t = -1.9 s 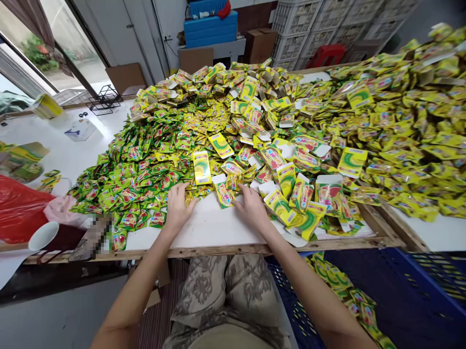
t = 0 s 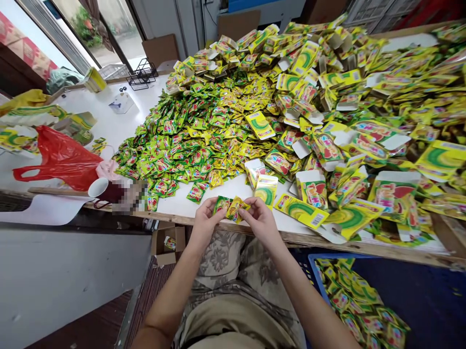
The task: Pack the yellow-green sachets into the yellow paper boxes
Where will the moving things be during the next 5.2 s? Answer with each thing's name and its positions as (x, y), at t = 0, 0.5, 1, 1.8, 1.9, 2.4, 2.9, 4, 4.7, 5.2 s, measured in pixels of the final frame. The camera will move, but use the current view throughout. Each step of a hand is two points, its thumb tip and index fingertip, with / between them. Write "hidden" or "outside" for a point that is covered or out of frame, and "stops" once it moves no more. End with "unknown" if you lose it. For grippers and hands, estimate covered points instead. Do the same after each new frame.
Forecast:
yellow paper box: (265, 191) (265, 191) (265, 191) (265, 191) (265, 191) (265, 191) (267, 190) (244, 220) (248, 222) (246, 219)
bunch of yellow-green sachets: (226, 207) (234, 212) (238, 219) (243, 218) (242, 217) (252, 219) (298, 210) (272, 214) (276, 214) (271, 213)
left hand: (227, 209)/(223, 199) (227, 207)/(228, 204) (248, 231)/(242, 213) (247, 220)/(239, 212) (243, 219)/(239, 211) (252, 225)/(246, 207) (278, 204)/(261, 184) (225, 209)/(231, 214) (235, 213)/(232, 217) (230, 208)/(227, 215)
right hand: (238, 208)/(243, 205) (247, 213)/(243, 210) (245, 221)/(248, 209) (252, 216)/(257, 217) (252, 217)/(256, 213) (248, 224)/(253, 217) (292, 211)/(296, 207) (260, 220)/(268, 219) (265, 218)/(262, 207) (266, 214)/(264, 214)

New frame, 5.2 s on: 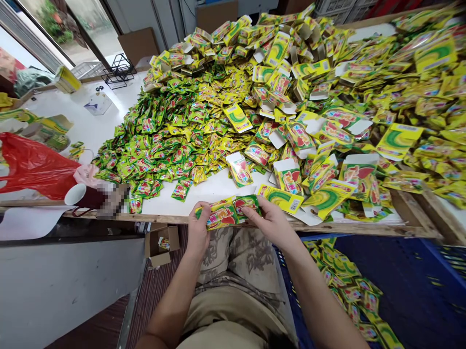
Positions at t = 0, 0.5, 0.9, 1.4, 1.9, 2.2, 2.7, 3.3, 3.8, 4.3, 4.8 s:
left hand: (209, 205)/(208, 211) (209, 205)/(210, 211) (212, 207)/(213, 212) (217, 210)/(218, 209) (216, 208)/(218, 208) (214, 210)/(216, 211) (228, 227)/(219, 213) (232, 219)/(222, 211) (231, 224)/(223, 216) stops
right hand: (243, 207)/(243, 207) (241, 208)/(241, 208) (240, 211)/(241, 214) (243, 213)/(242, 219) (248, 210)/(243, 216) (245, 214)/(241, 213) (237, 220)/(232, 225) (248, 216)/(243, 218) (248, 220)/(243, 219) (251, 217)/(245, 215) (247, 224)/(242, 229)

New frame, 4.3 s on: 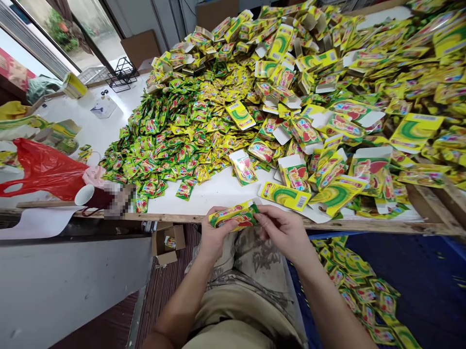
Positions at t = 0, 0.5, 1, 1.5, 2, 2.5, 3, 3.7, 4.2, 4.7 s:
yellow paper box: (234, 215) (234, 219) (231, 217) (233, 198) (235, 200) (238, 205) stops
left hand: (237, 222)/(228, 213) (238, 225)/(229, 216) (238, 219)/(229, 216) (241, 203)/(238, 196) (241, 205)/(238, 201) (235, 202)/(238, 195) (236, 200)/(236, 196) (232, 189)/(235, 184) (240, 197)/(238, 188) (238, 196)/(238, 193)
right hand: (256, 215)/(250, 213) (251, 222)/(246, 227) (250, 216)/(248, 213) (243, 196)/(235, 196) (242, 192)/(237, 192) (244, 197)/(238, 196) (244, 199)/(242, 196) (244, 204)/(240, 201) (253, 197)/(249, 186) (247, 194)/(243, 193)

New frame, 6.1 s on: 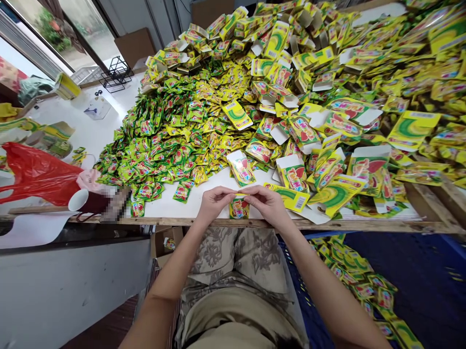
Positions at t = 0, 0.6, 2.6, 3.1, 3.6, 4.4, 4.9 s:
green sachet: (183, 193) (183, 193) (183, 193) (179, 199) (191, 197) (209, 204) (211, 205)
yellow sachet: hidden hidden hidden hidden (215, 190) (219, 201) (220, 201)
left hand: (235, 196)/(237, 194) (239, 205)/(242, 202) (180, 191)/(172, 188) (179, 194)/(176, 197) (193, 193)/(189, 188) (209, 204)/(207, 195) (210, 205)/(207, 199)
right hand: (245, 198)/(242, 194) (246, 204)/(240, 201) (329, 240)/(325, 223) (210, 189)/(211, 182) (223, 190)/(226, 191) (227, 204)/(231, 205) (227, 204)/(231, 206)

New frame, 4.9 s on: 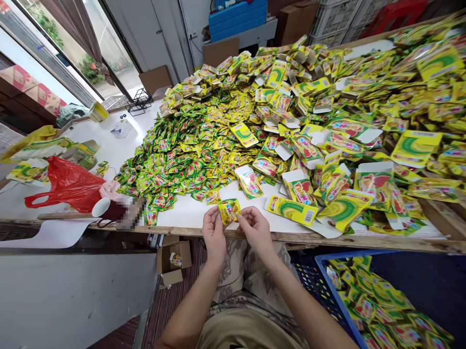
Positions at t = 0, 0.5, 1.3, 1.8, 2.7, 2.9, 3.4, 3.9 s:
yellow paper box: (248, 181) (248, 181) (250, 181) (224, 197) (232, 217) stops
green sachet: (222, 213) (222, 211) (261, 212) (269, 201) (231, 201) (230, 204) hidden hidden
yellow sachet: (230, 210) (231, 212) (253, 220) (253, 220) (253, 220) (253, 220) (255, 219) (257, 217)
left hand: (221, 214)/(218, 209) (230, 213)/(223, 204) (249, 185)/(236, 179) (222, 200)/(221, 194) (232, 219)/(228, 211) stops
right hand: (236, 213)/(241, 216) (239, 219)/(240, 220) (257, 210)/(255, 213) (273, 201)/(270, 199) (239, 197)/(238, 198) (238, 201)/(238, 202) (233, 215)/(234, 219) (258, 218)/(252, 210)

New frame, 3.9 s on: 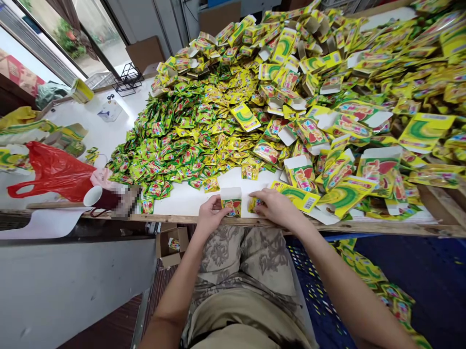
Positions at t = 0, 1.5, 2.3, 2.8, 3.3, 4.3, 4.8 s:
yellow sachet: (255, 205) (231, 195) (230, 196) (230, 199) (234, 200) (233, 199) hidden
left hand: (231, 208)/(227, 199) (232, 208)/(228, 200) (233, 209)/(229, 201) (233, 209)/(229, 201) (236, 211)/(232, 204) (238, 212)/(235, 205) (240, 210)/(237, 203)
right hand: (257, 205)/(251, 197) (240, 194)/(237, 191) (239, 190)/(238, 192) (239, 196)/(234, 198) (243, 195)/(240, 197) (241, 193)/(239, 196) (242, 198)/(241, 202)

